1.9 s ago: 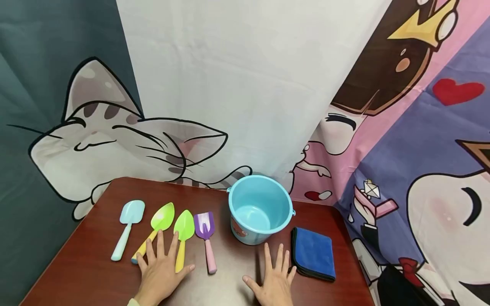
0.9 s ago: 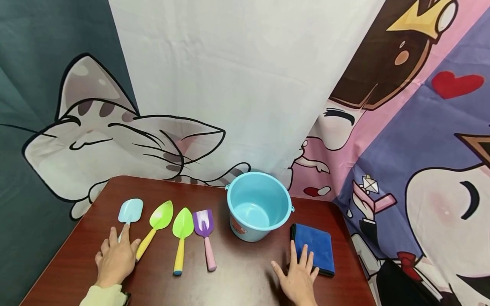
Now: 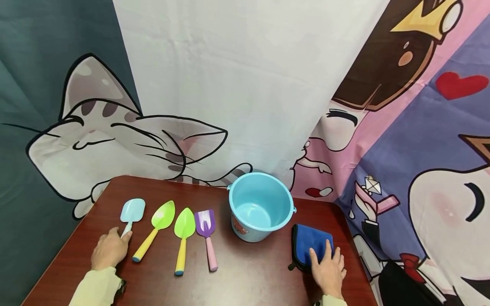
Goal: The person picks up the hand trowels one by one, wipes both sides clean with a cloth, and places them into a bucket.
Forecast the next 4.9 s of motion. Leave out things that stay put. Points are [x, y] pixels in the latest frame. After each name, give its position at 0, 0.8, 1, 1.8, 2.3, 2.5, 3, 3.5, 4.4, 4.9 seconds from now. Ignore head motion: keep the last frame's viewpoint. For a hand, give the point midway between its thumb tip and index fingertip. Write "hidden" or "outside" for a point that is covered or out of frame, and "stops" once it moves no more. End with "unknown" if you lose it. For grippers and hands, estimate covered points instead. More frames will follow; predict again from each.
light blue trowel: [129, 225] [129, 226] [128, 227] [124, 228] [125, 225] [127, 224] [136, 225] [153, 231] [167, 239] [178, 243]
folded blue cloth: [313, 248] [314, 248] [315, 250] [315, 249] [320, 246] [320, 245] [316, 245] [305, 249] [292, 253] [276, 259]
left hand: [120, 231] [123, 240] [123, 240] [120, 240] [120, 236] [121, 235] [128, 237] [143, 243] [157, 254] [166, 258]
right hand: [320, 247] [330, 254] [330, 258] [332, 254] [335, 248] [334, 248] [330, 248] [319, 252] [304, 256] [287, 260]

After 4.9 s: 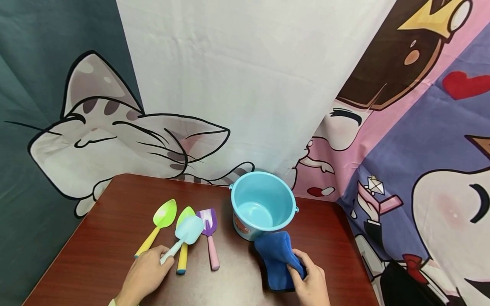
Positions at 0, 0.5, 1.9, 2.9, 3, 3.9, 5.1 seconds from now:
light blue trowel: [181, 242] [195, 249] [212, 268] [196, 276] [197, 276] [207, 273] [210, 265]
folded blue cloth: [279, 259] [266, 257] [232, 252] [227, 261] [227, 261] [236, 255] [251, 254]
left hand: [168, 257] [183, 265] [201, 283] [200, 282] [200, 281] [202, 283] [195, 279]
right hand: [289, 260] [276, 258] [236, 268] [214, 291] [215, 291] [231, 271] [259, 261]

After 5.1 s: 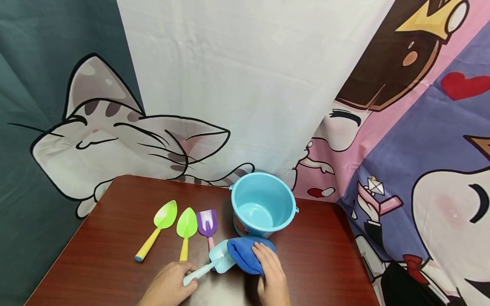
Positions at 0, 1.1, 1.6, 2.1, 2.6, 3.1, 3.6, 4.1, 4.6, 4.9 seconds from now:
light blue trowel: [211, 266] [204, 275] [215, 270] [213, 270] [213, 266] [211, 267] [212, 268] [212, 265] [212, 271] [206, 274]
folded blue cloth: [251, 254] [234, 258] [245, 257] [262, 254] [265, 253] [263, 254] [261, 254] [255, 254] [242, 256] [235, 259]
right hand: [259, 261] [229, 271] [248, 267] [266, 260] [272, 260] [271, 262] [267, 263] [263, 262] [252, 265] [241, 270]

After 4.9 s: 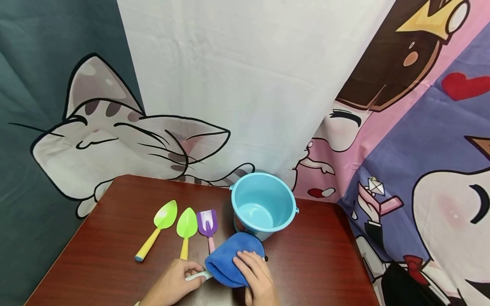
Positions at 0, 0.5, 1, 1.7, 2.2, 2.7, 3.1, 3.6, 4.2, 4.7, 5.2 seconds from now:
light blue trowel: [206, 275] [204, 274] [213, 270] [213, 268] [211, 271] [202, 273] [206, 271] [213, 269] [210, 267] [206, 254] [216, 216]
folded blue cloth: [235, 259] [233, 260] [242, 256] [253, 255] [241, 257] [234, 259] [236, 258] [243, 256] [254, 253] [263, 254] [264, 257]
left hand: [203, 279] [202, 280] [202, 280] [200, 280] [204, 279] [204, 280] [206, 277] [202, 280] [195, 280] [190, 262] [202, 224]
right hand: [241, 270] [231, 277] [245, 270] [262, 262] [250, 269] [234, 276] [235, 276] [244, 270] [259, 262] [271, 260] [271, 264]

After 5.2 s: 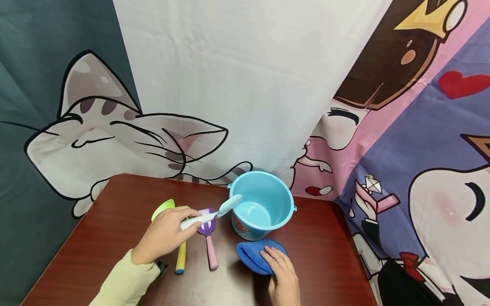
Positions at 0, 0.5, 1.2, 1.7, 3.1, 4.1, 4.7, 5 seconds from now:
light blue trowel: [214, 215] [234, 206] [242, 207] stops
left hand: [200, 223] [224, 211] [242, 202] [244, 206] [176, 212] [139, 241] [143, 243] [144, 244]

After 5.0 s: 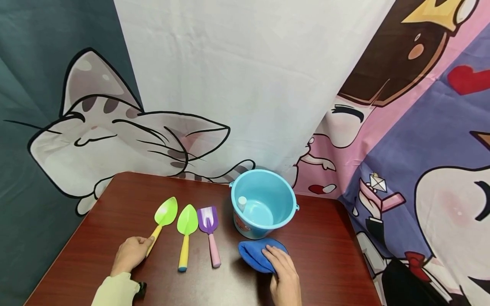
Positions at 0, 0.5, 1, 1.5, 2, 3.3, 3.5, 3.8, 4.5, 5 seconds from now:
folded blue cloth: [263, 254] [263, 254] [261, 254] [256, 253] [254, 251] [240, 260] [240, 260] [245, 257] [261, 246] [256, 248]
green trowel with yellow handle: [158, 227] [158, 227] [155, 224] [170, 229] [187, 241] [209, 271] [211, 270] [215, 266] [214, 262] [211, 265]
left hand: [147, 242] [148, 238] [143, 235] [159, 239] [174, 253] [207, 276] [207, 275] [205, 276] [196, 275] [197, 275]
right hand: [271, 261] [271, 261] [270, 260] [267, 259] [266, 258] [227, 276] [226, 276] [233, 270] [260, 255] [257, 259]

